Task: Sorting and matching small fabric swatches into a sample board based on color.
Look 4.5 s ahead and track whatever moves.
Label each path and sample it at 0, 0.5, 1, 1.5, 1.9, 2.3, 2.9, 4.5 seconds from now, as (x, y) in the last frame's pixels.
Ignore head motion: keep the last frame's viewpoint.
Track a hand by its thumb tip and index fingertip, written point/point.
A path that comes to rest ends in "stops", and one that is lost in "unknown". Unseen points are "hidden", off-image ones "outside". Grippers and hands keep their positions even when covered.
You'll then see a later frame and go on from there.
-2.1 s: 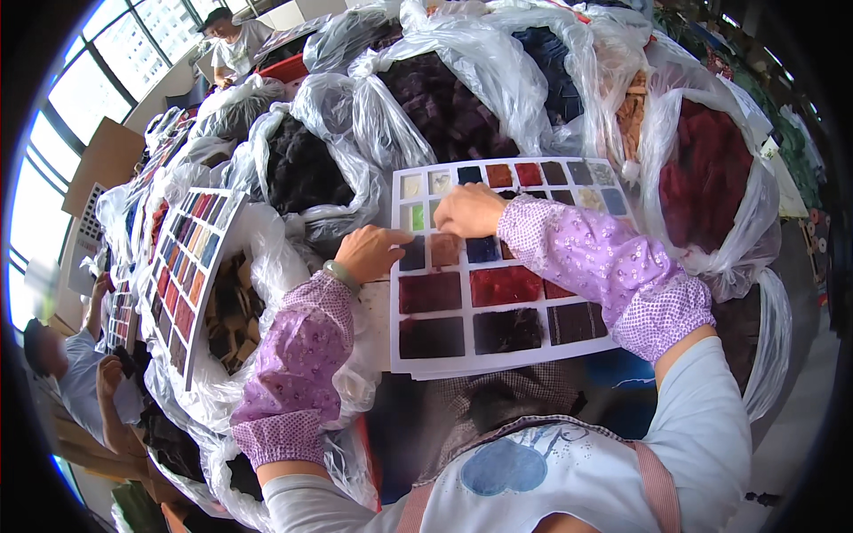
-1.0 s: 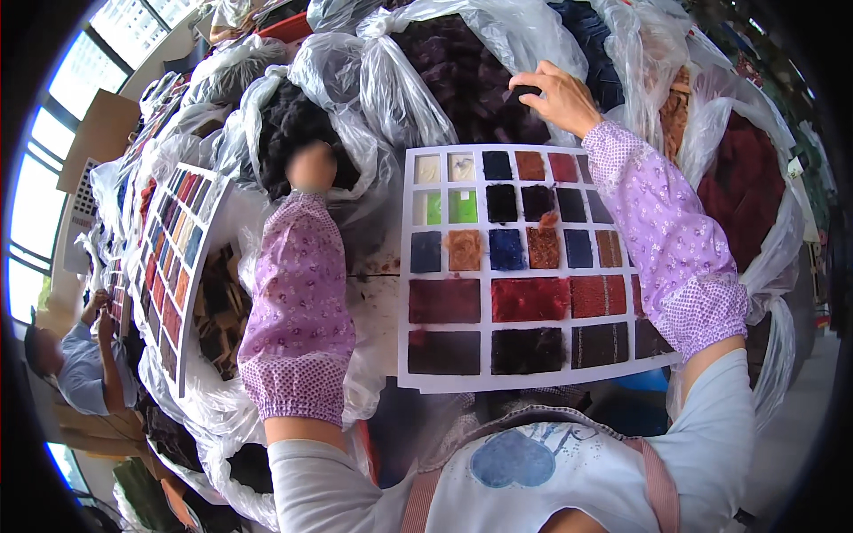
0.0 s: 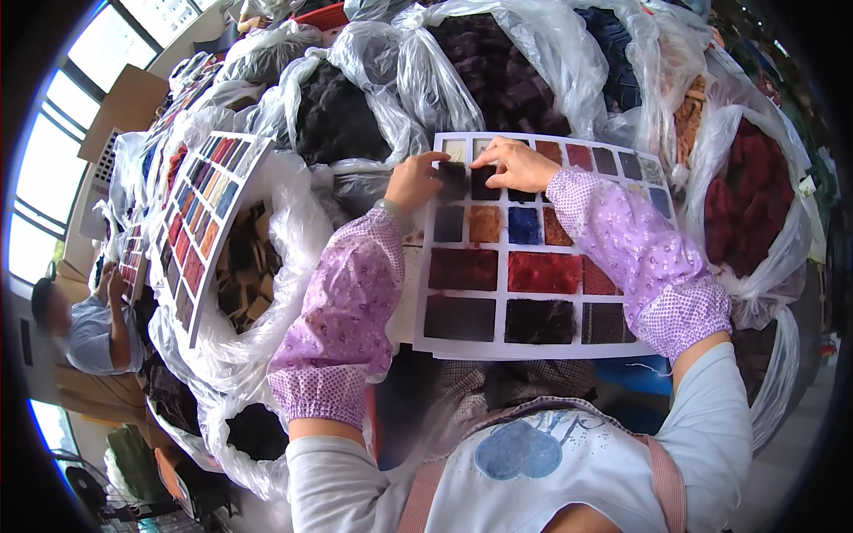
white swatch board: (207, 220) (207, 220) (207, 220) (207, 220) (207, 220) (207, 220) (207, 220) (198, 195)
black fabric swatch: hidden hidden hidden hidden (310, 287) (456, 145) stops
tan fabric swatch: hidden hidden hidden (255, 251) (523, 116) (487, 145) stops
left hand: (436, 180)/(447, 165) (443, 205)/(456, 185) (284, 431)/(271, 415) (280, 432)/(264, 416) (300, 305)/(288, 267) (445, 148)/(447, 131) (455, 158)/(456, 142) (166, 264)/(167, 255)
right hand: (491, 183)/(477, 166) (467, 189)/(465, 178) (279, 237)/(278, 235) (271, 229)/(259, 231) (516, 117)/(506, 110) (491, 145)/(482, 133) (495, 163)/(488, 149) (203, 210)/(219, 200)

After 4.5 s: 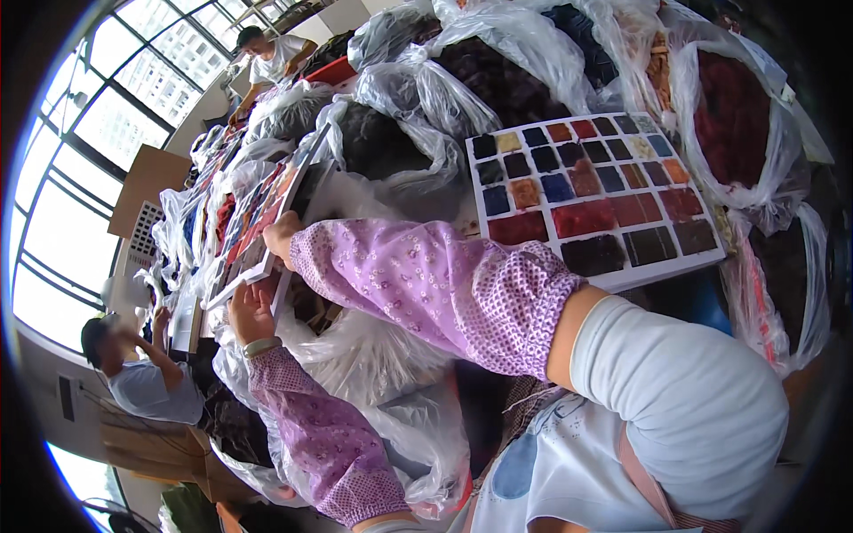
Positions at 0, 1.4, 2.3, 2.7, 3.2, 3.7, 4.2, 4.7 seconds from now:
white swatch board with yellow strip: hidden (566, 78) (578, 113) (590, 204) (583, 191) stops
white swatch board: (264, 220) (271, 236) stops
large maroon fabric swatch: hidden hidden hidden hidden hidden hidden (627, 97) (477, 262)
large dark brown fabric swatch: hidden hidden hidden hidden hidden (788, 268) (768, 210) (542, 270)
left hand: (236, 283)/(235, 279) (500, 161)/(488, 145) (397, 172)/(414, 159) (453, 320)/(441, 287) (660, 121)/(670, 113) (739, 133)/(728, 120) (625, 87)/(606, 72) (460, 250)/(451, 236)
right hand: (273, 228)/(285, 222) (695, 91)/(684, 85) (705, 146)/(686, 131) (691, 210)/(675, 197) (755, 278)/(763, 272) (779, 272)/(786, 272) (769, 214)/(774, 206) (565, 261)/(560, 253)

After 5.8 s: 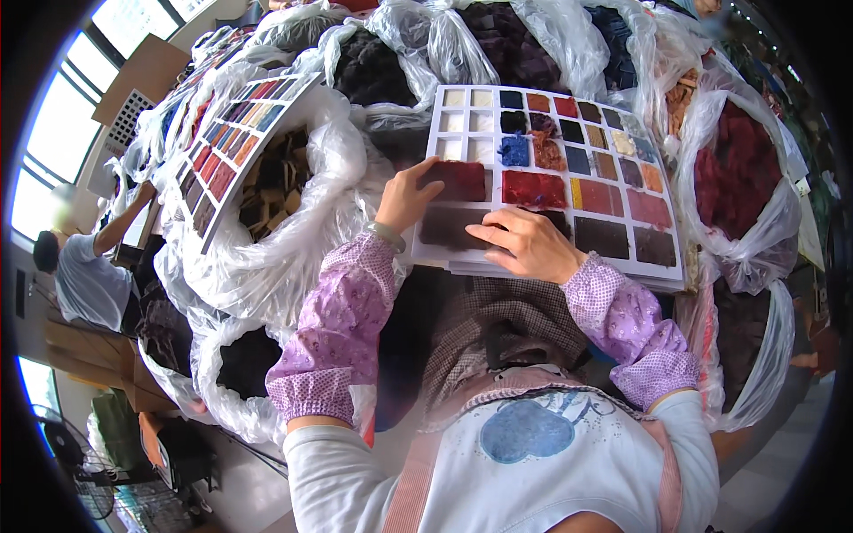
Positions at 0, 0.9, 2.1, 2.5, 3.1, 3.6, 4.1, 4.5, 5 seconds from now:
large maroon fabric swatch: (456, 181) (476, 186) (465, 176) stops
blue fabric swatch: hidden hidden hidden hidden hidden hidden (467, 114) (441, 135) (448, 145)
orange fabric swatch: hidden hidden hidden hidden hidden (663, 131) (661, 88) (552, 113) (476, 142)
left hand: (441, 187)/(436, 161) (474, 202)/(475, 164) (438, 236)/(436, 191) (468, 118)/(476, 97) (600, 86)/(609, 89) (598, 68)/(600, 66) (446, 107)/(453, 99) (424, 136)/(431, 127) (442, 159)/(445, 139)
right hand: (493, 246)/(479, 229) (498, 261)/(480, 241) (500, 277)/(489, 235) (635, 128)/(628, 120) (656, 122)/(659, 105) (667, 139)/(666, 129) (671, 90)/(667, 75) (556, 121)/(562, 111) (487, 159)/(492, 149)

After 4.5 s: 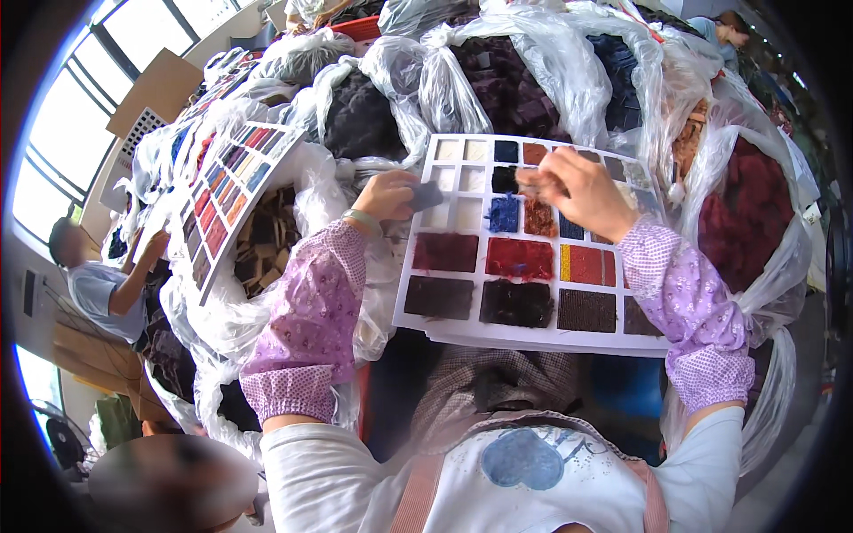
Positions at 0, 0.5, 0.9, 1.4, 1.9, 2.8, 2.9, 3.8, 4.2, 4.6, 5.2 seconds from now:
orange fabric swatch: (536, 183) (456, 211) (459, 209) (462, 223) (466, 213) stops
charcoal fabric swatch: hidden hidden hidden hidden hidden hidden hidden (396, 159) (411, 147) (446, 175) (436, 183)
dark purple fabric swatch: hidden hidden hidden hidden hidden hidden hidden hidden (504, 125) (477, 177) (474, 182)
left hand: (410, 194)/(419, 183) (429, 219)/(433, 195) (434, 216)/(432, 198) (427, 218)/(431, 209) (370, 147)/(372, 140) (346, 133)/(355, 119) (348, 127)/(353, 113) (394, 160)/(401, 145) (410, 147)/(418, 135) (440, 175)/(449, 163) (421, 200)/(429, 187)
right hand: (545, 185)/(552, 175) (473, 223)/(476, 214) (478, 220)/(482, 217) (470, 216)/(466, 213) (537, 130)/(527, 115) (542, 104)/(546, 101) (546, 100)/(551, 97) (550, 102)/(557, 99) (507, 114)/(511, 116) (478, 164)/(482, 162) (479, 180)/(479, 174)

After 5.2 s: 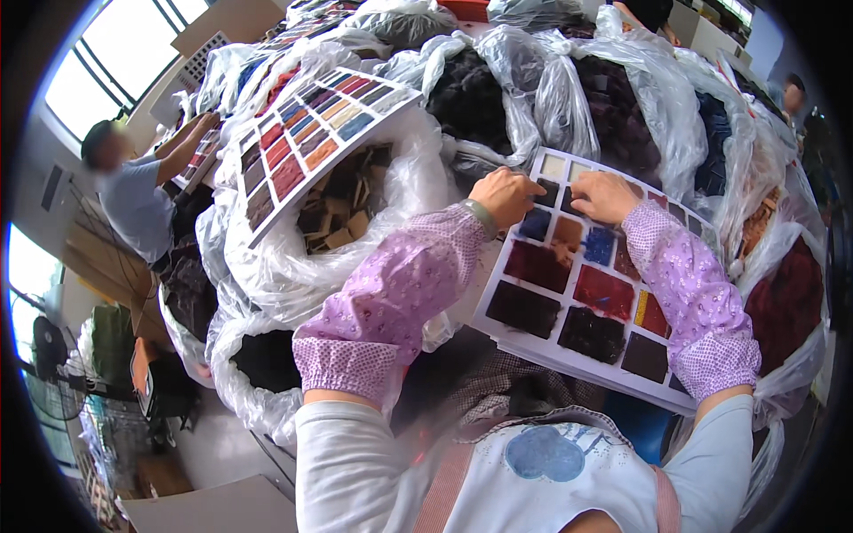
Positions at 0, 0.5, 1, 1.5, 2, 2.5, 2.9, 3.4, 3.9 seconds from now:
black fabric swatch: hidden hidden hidden (241, 345) (508, 149) (545, 162) (538, 165) (552, 171) (552, 171)
tan fabric swatch: hidden hidden hidden hidden (580, 145) (582, 169) (567, 169) (580, 181) (580, 181)
left hand: (524, 205)/(533, 194) (283, 367)/(283, 359) (301, 375)/(298, 355) (242, 348)/(233, 329) (501, 148)/(511, 130) (537, 158)/(546, 148) (531, 158)/(542, 156) (428, 169)/(435, 142) (248, 207)/(239, 211)
right hand: (578, 201)/(579, 195) (370, 187)/(362, 184) (372, 192)/(358, 174) (353, 189)/(353, 188) (578, 151)/(575, 130) (580, 174)/(577, 160) (570, 176)/(568, 171) (543, 143)/(541, 138) (344, 136)/(355, 141)

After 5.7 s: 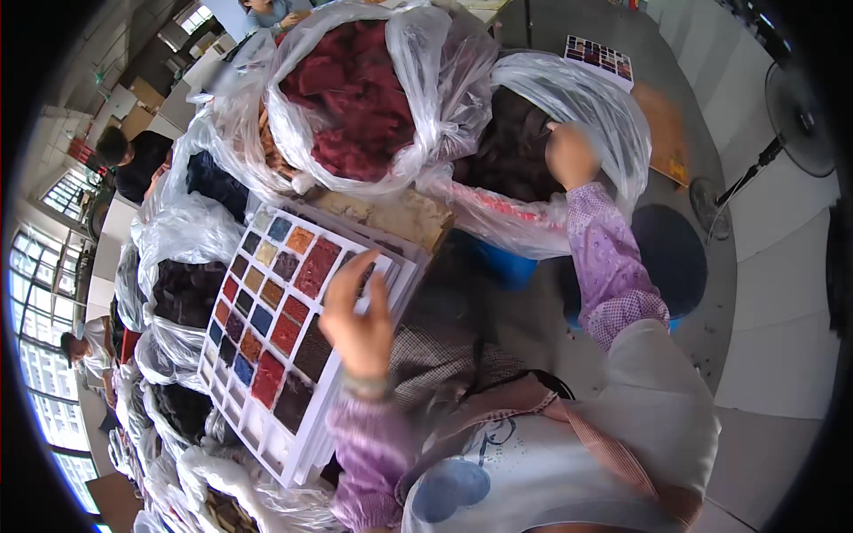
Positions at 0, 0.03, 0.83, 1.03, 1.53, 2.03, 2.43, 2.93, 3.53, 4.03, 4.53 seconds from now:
large maroon fabric swatch: hidden hidden hidden hidden (209, 392) (257, 418) (255, 417) (255, 414) (253, 431) (253, 431) hidden
large dark brown fabric swatch: hidden hidden (550, 134) (558, 121) (275, 278) (280, 446) (277, 451) (273, 437) (265, 455) (265, 455) hidden
left hand: (340, 309)/(329, 289) (385, 263)/(382, 246) (389, 109)/(393, 100) (376, 99)/(374, 91) (205, 392)/(195, 381) (257, 422)/(245, 411) (266, 429)/(252, 415) (275, 425)/(257, 406) (204, 341)/(201, 327) (245, 221)/(246, 214) (215, 230)/(210, 224)
right hand: (536, 145)/(538, 138) (540, 145)/(543, 134) (560, 134)/(568, 125) (558, 116)/(563, 103) (285, 252)/(265, 238) (274, 424)/(267, 414) (268, 424)/(266, 417) (304, 451)/(289, 447) (288, 178)/(284, 171) (287, 181)/(278, 173) (277, 168)/(265, 167)

